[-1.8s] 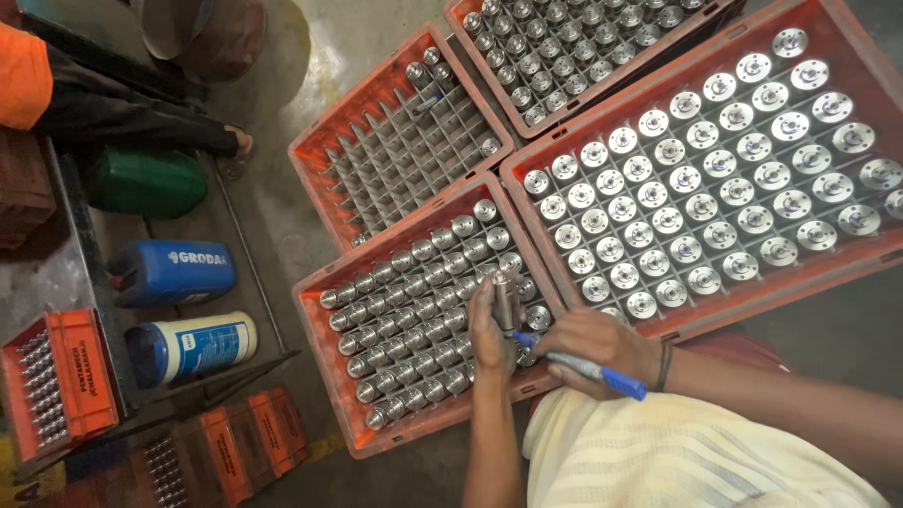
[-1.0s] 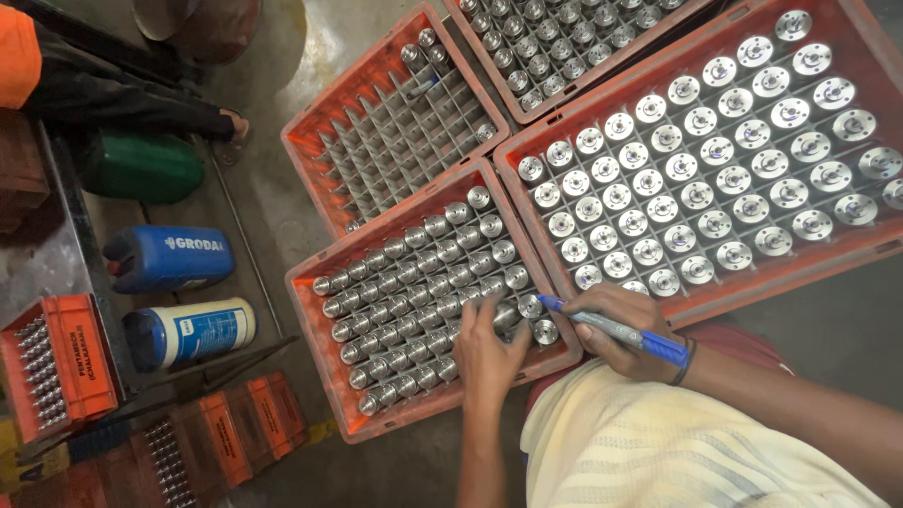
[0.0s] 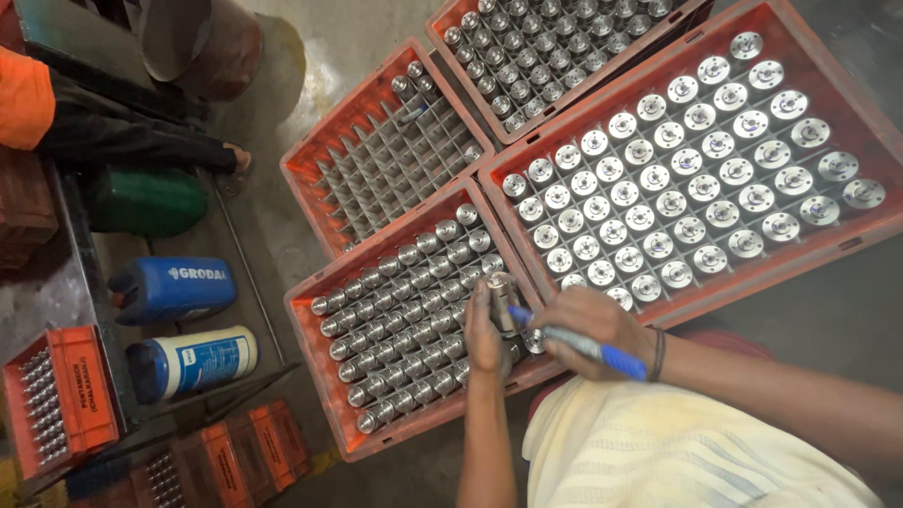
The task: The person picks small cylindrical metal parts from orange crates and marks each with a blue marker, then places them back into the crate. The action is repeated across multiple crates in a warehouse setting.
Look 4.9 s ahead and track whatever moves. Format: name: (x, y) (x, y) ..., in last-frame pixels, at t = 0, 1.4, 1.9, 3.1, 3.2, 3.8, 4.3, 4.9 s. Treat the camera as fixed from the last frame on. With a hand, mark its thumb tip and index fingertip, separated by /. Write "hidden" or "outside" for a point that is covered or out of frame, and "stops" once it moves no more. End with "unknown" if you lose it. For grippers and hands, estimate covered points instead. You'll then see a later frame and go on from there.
blue marker: (578, 343) (598, 327) (563, 347) (596, 333) (601, 333) (576, 359) (612, 340) (733, 275)
cylindrical metal part: (502, 303) (520, 318) (520, 318) (520, 318) (520, 318) (520, 318) (520, 318) hidden
cylindrical metal part: hidden (500, 352) (492, 313) hidden hidden hidden hidden hidden
cylindrical metal part: (535, 340) (535, 340) hidden (527, 341) (491, 338) (498, 323) (511, 345) hidden
left hand: (476, 284)/(505, 277) (515, 361)/(492, 348) (461, 295)/(490, 287) (541, 350)/(517, 339) (509, 346)/(502, 324) (483, 299)/(489, 286) (502, 340)/(505, 322) (563, 312)/(535, 290)
right hand: (553, 349)/(542, 335) (568, 328)/(557, 310) (539, 354)/(526, 340) (567, 334)/(556, 319) (567, 337)/(556, 326) (551, 362)/(540, 349) (580, 337)/(571, 321) (692, 277)/(680, 255)

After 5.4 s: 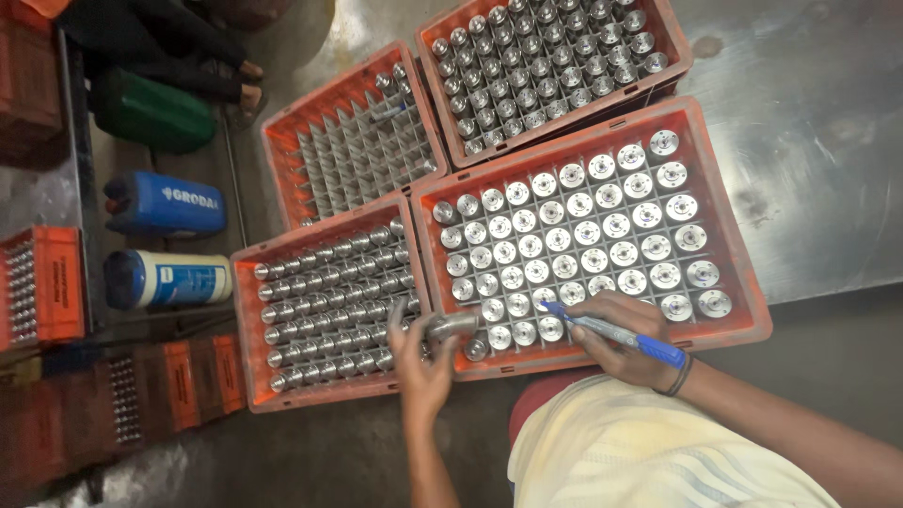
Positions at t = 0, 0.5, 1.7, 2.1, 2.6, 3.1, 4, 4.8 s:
blue marker: (614, 332) (562, 386) (596, 348) (591, 367) (572, 380) (598, 350) (587, 372) (619, 348)
cylindrical metal part: (451, 326) (483, 325) hidden hidden hidden hidden hidden hidden
cylindrical metal part: hidden hidden (473, 311) (471, 306) (501, 319) (484, 319) hidden hidden
left hand: (456, 336)/(440, 312) (458, 310)/(475, 293) (487, 320)/(472, 302) (466, 309)/(469, 289) (495, 297)/(494, 282) (499, 323)/(484, 303) (505, 290)/(508, 278) (540, 309)/(518, 291)
right hand: (577, 329)/(569, 312) (539, 377)/(526, 362) (570, 346)/(561, 325) (562, 362)/(551, 343) (553, 370)/(542, 354) (571, 345)/(563, 325) (564, 369)/(557, 350) (595, 342)/(589, 322)

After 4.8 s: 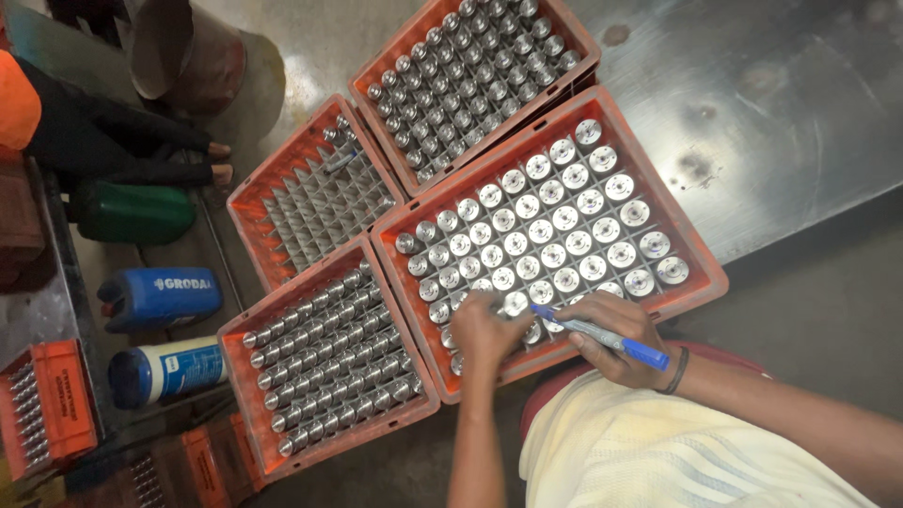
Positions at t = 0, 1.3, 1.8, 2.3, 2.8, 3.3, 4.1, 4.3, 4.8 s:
blue marker: (600, 334) (621, 335) (640, 329) (621, 350) (640, 335) (656, 327) (643, 339) (646, 341) (680, 317)
left hand: (524, 313)/(500, 301) (519, 312)/(500, 295) (533, 301)/(511, 280) (514, 279)/(533, 272) (542, 302)/(526, 284) (561, 289)/(534, 273) (553, 271)/(552, 269) (560, 279)/(551, 271) (600, 283)/(565, 274)
right hand: (577, 334)/(565, 315) (595, 333)/(586, 313) (607, 327)/(599, 307) (590, 354)/(582, 336) (610, 333)/(601, 315) (628, 321)/(619, 303) (607, 344)/(600, 328) (619, 337)/(611, 318) (652, 308)/(643, 288)

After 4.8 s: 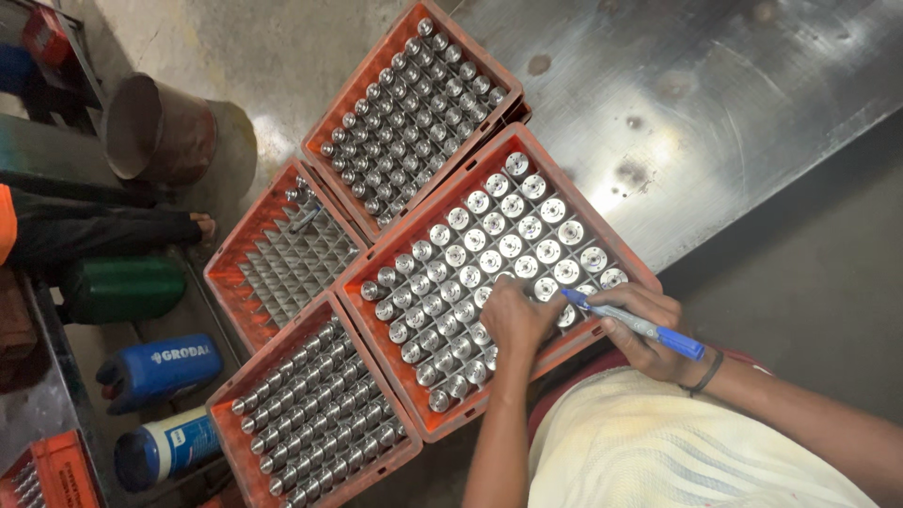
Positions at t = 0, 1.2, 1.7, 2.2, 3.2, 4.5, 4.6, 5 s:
blue marker: (634, 322) (632, 334) (633, 335) (605, 350) (620, 350) (635, 327) (634, 331) (585, 364)
cylindrical metal part: (545, 289) (536, 296) (529, 309) (527, 304) hidden hidden hidden hidden
left hand: (563, 297)/(531, 293) (543, 303)/(527, 284) (529, 307)/(526, 288) (513, 282)/(523, 275) (501, 319)/(513, 300) (537, 351)/(507, 351) (526, 347)/(499, 344) (480, 306)/(515, 302)
right hand: (606, 317)/(596, 299) (604, 332)/(593, 313) (598, 338)/(589, 318) (581, 352)/(570, 333) (591, 352)/(580, 334) (610, 331)/(596, 316) (605, 334)/(591, 318) (562, 371)/(547, 354)

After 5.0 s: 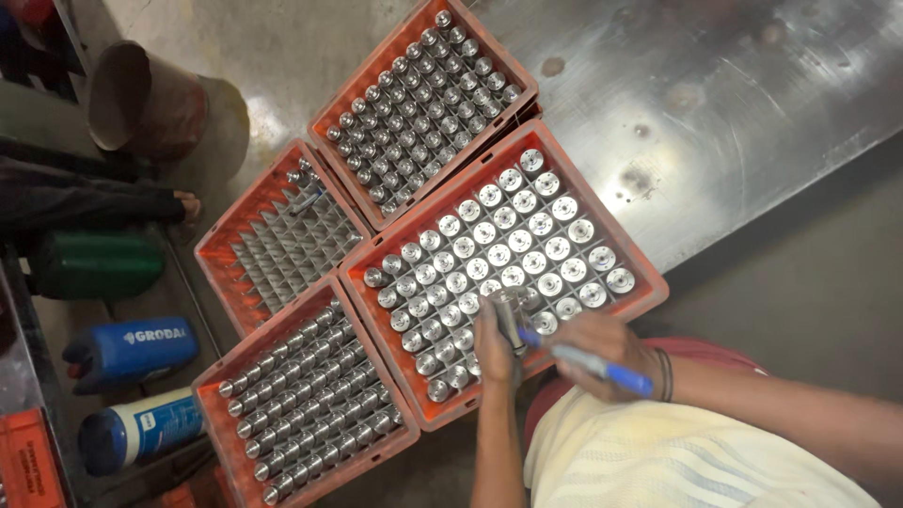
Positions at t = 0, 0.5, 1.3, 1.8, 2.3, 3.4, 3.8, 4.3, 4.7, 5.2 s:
blue marker: (586, 361) (578, 399) (598, 350) (570, 367) (575, 347) (546, 383) (548, 388) (557, 362) (559, 355) (547, 391)
cylindrical metal part: hidden hidden (476, 343) (497, 333) (490, 350) hidden hidden hidden hidden hidden
cylindrical metal part: hidden hidden hidden hidden hidden (472, 338) (484, 347) (446, 372) hidden hidden
cylindrical metal part: hidden hidden hidden hidden hidden hidden hidden hidden (443, 374) (471, 351)
left hand: (480, 301)/(514, 299) (505, 315)/(511, 310) (464, 345)/(470, 322) (484, 314)/(491, 304) (465, 339)/(472, 337) (443, 324)/(463, 315) (469, 323)/(468, 312) (452, 362)/(449, 355) (453, 381)/(441, 365) (443, 337)/(463, 321)
right hand: (562, 367)/(549, 349) (560, 387)/(548, 370) (568, 357)/(556, 339) (551, 375)/(535, 360) (550, 351)/(540, 335) (526, 380)/(512, 366) (529, 383)/(517, 371) (533, 366)/(519, 349) (533, 360)/(520, 345) (525, 393)/(510, 378)

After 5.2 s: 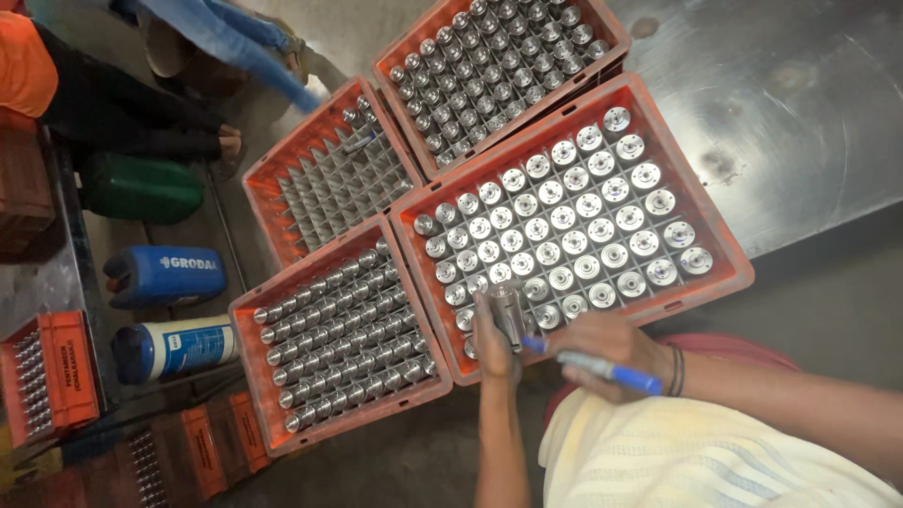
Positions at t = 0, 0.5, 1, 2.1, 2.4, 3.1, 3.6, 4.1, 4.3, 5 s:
blue marker: (593, 365) (587, 352) (599, 341) (581, 372) (589, 348) (602, 341) (584, 349) (584, 343) (586, 340) (596, 332)
cylindrical metal part: (508, 317) (488, 327) hidden hidden hidden hidden hidden hidden hidden hidden
cylindrical metal part: hidden hidden (476, 341) (500, 334) (472, 351) hidden hidden hidden hidden hidden
cylindrical metal part: hidden hidden hidden hidden hidden (430, 303) (501, 318) (452, 297) (461, 299) hidden
left hand: (482, 299)/(504, 287) (497, 319)/(491, 314) (483, 352)/(468, 337) (482, 318)/(495, 303) (479, 348)/(461, 331) (417, 307)/(411, 287) (478, 301)/(489, 287) (465, 297)/(446, 287) (472, 299)/(453, 283) (490, 296)/(460, 281)
right hand: (568, 364)/(554, 347) (565, 359)/(552, 342) (575, 344)/(561, 328) (557, 373)/(540, 358) (566, 352)/(552, 335) (570, 351)/(557, 332) (556, 364)/(544, 351) (559, 348)/(546, 332) (562, 343)/(549, 327) (574, 334)/(562, 318)

